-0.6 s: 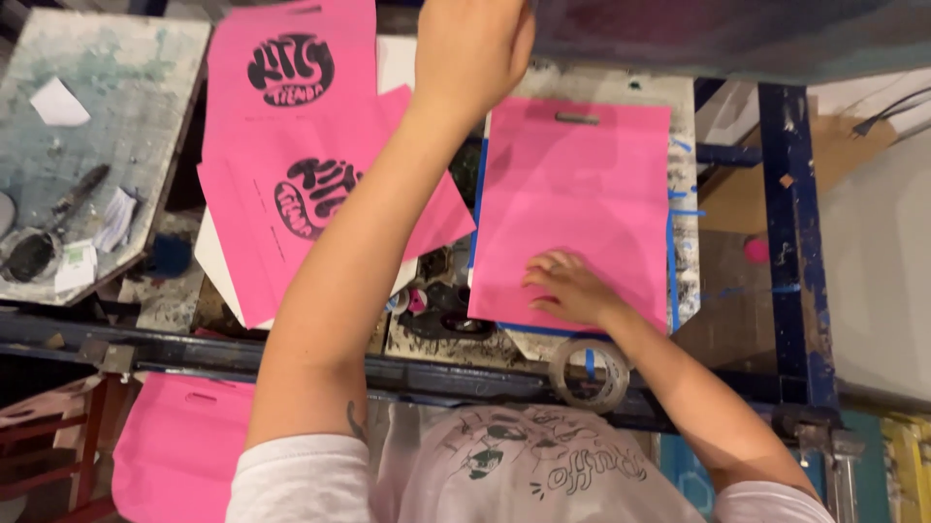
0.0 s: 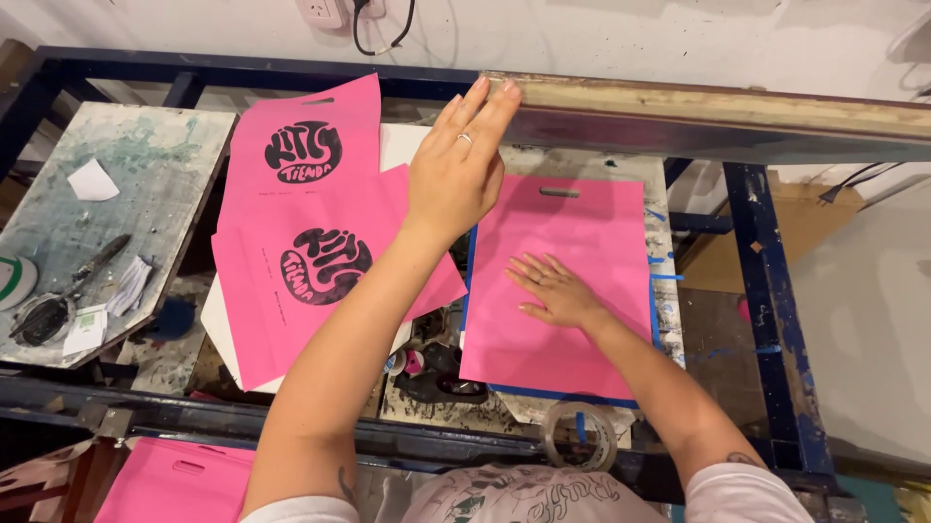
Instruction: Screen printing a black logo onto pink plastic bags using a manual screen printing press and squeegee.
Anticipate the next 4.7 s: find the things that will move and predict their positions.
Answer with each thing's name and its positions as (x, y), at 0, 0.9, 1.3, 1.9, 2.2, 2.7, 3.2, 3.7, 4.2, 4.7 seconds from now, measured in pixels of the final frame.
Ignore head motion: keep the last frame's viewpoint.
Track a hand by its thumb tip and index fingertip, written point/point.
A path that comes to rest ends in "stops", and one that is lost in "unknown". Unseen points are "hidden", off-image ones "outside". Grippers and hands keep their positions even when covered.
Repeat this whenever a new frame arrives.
pink bag with cut-out handle: (559, 286) (554, 293) (560, 290) (559, 284) (559, 385) stops
wooden screen printing frame: (706, 122) (717, 122) (685, 122) (673, 116) (702, 105) (730, 132) (693, 218) (625, 265) (632, 281) (632, 271)
metal squeegee: hidden hidden hidden hidden hidden hidden (576, 159) (576, 159) (573, 147) (586, 236)
left hand: (476, 146)/(513, 96) (502, 132)/(525, 84) (510, 115)/(530, 73) (505, 106)/(524, 66) (497, 103)/(514, 55) (510, 168)/(516, 116) (478, 290)/(423, 260) (440, 349)/(438, 336) (446, 321)/(435, 304) (494, 259)/(487, 237)
right hand: (517, 306)/(507, 266) (560, 202)/(567, 183) (545, 189)/(550, 186) (530, 190)/(533, 175) (494, 264)/(504, 231) (520, 281)/(538, 254) (595, 395)/(564, 364) (672, 290)/(655, 273) (578, 167)/(587, 143) (591, 255)/(594, 241)

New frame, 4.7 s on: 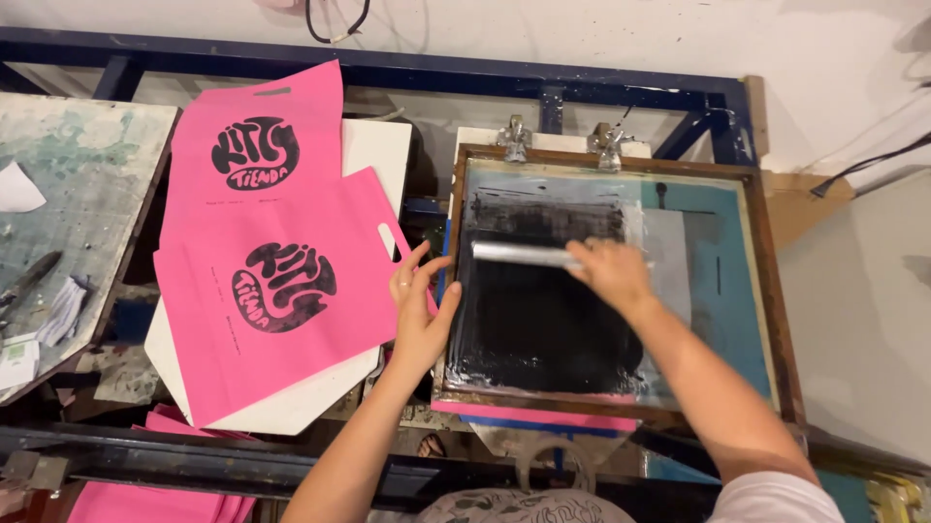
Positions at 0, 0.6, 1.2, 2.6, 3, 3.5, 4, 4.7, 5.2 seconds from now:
metal squeegee: (560, 257) (568, 321) (565, 208) (554, 374) (556, 332) (563, 218) (565, 277) (550, 371) (545, 379)
left hand: (458, 289)/(451, 264) (499, 293)/(498, 264) (496, 218)/(499, 211) (483, 366)/(487, 369) (489, 324)/(496, 317) (491, 228)/(491, 217) (487, 283)/(487, 283) (488, 358)/(489, 368) (452, 341)/(440, 340)
right hand: (568, 267)/(572, 252) (581, 327)/(588, 306) (554, 235)/(581, 211) (558, 382)/(587, 364) (555, 352)/(590, 329) (551, 243)/(579, 222) (547, 301)/(585, 285) (548, 382)/(593, 374) (547, 376)/(591, 363)

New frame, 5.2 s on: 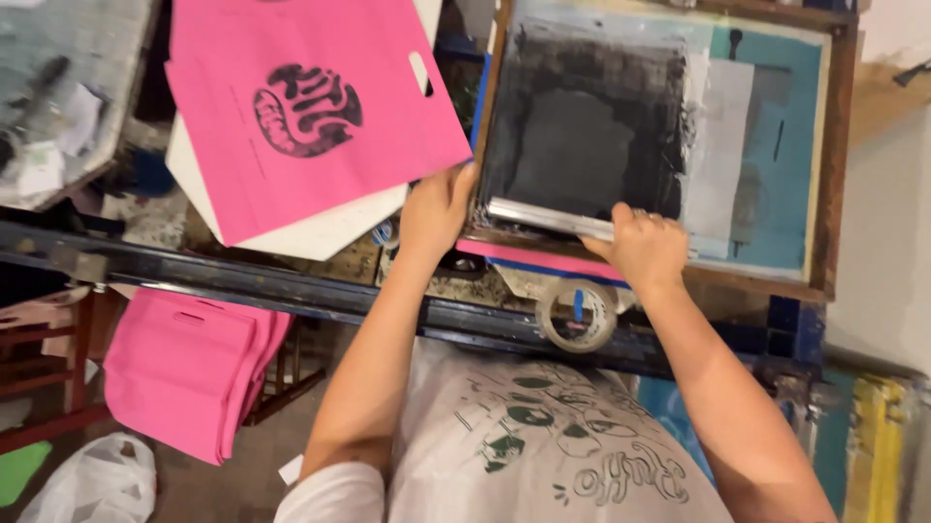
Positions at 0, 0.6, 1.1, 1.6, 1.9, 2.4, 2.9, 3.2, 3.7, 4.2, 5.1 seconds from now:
wooden screen printing frame: (662, 134) (664, 139) (728, 112) (732, 79) (704, 109) (657, 135) (672, 127) (672, 127) (672, 127) (673, 142) (735, 51)
metal squeegee: (585, 227) (589, 227) (653, 116) (658, 107) (662, 101) (583, 246) (608, 219) (596, 216) (598, 228) (583, 239) outside
left hand: (486, 187)/(471, 190) (466, 207)/(467, 251) (413, 144)/(446, 197) (398, 87)/(483, 121) (409, 140)/(476, 173) (464, 238)/(454, 260) (534, 225)/(545, 180) (522, 216)/(519, 205) (523, 233)/(523, 218) (456, 215)/(463, 254) (371, 8)/(507, 58)
right hand: (577, 240)/(626, 229) (585, 238)/(634, 243) (652, 131)/(718, 134) unknown

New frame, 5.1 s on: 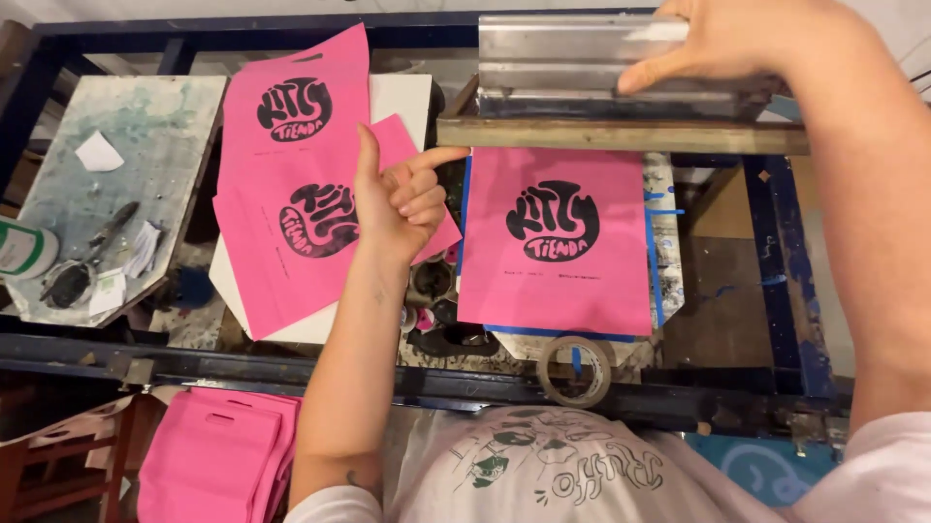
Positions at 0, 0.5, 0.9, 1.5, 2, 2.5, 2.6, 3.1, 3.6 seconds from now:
wooden screen printing frame: (640, 123) (622, 142) (629, 183) (628, 187) (626, 190) (620, 192) (620, 191) (608, 184) (610, 180)
metal squeegee: (618, 65) (598, 124) (598, 155) (598, 186) (586, 254) (581, 265) (581, 263) (581, 190) (578, 133)
left hand: (361, 131)/(462, 150) (368, 175)/(461, 205) (406, 258)/(469, 279) (432, 296)/(472, 308) (432, 289)/(474, 305) (435, 290)/(465, 334) (436, 291)/(461, 338) (437, 293)/(458, 338) (435, 296)/(452, 339)
right hand: (619, 95)/(655, 39) (598, 147)/(656, 130) (602, 164)/(658, 143) (583, 177)/(590, 178) (540, 263)/(576, 247) (566, 287)/(575, 252) (573, 289)/(573, 253) (581, 196)/(575, 172) (570, 139)/(572, 112)

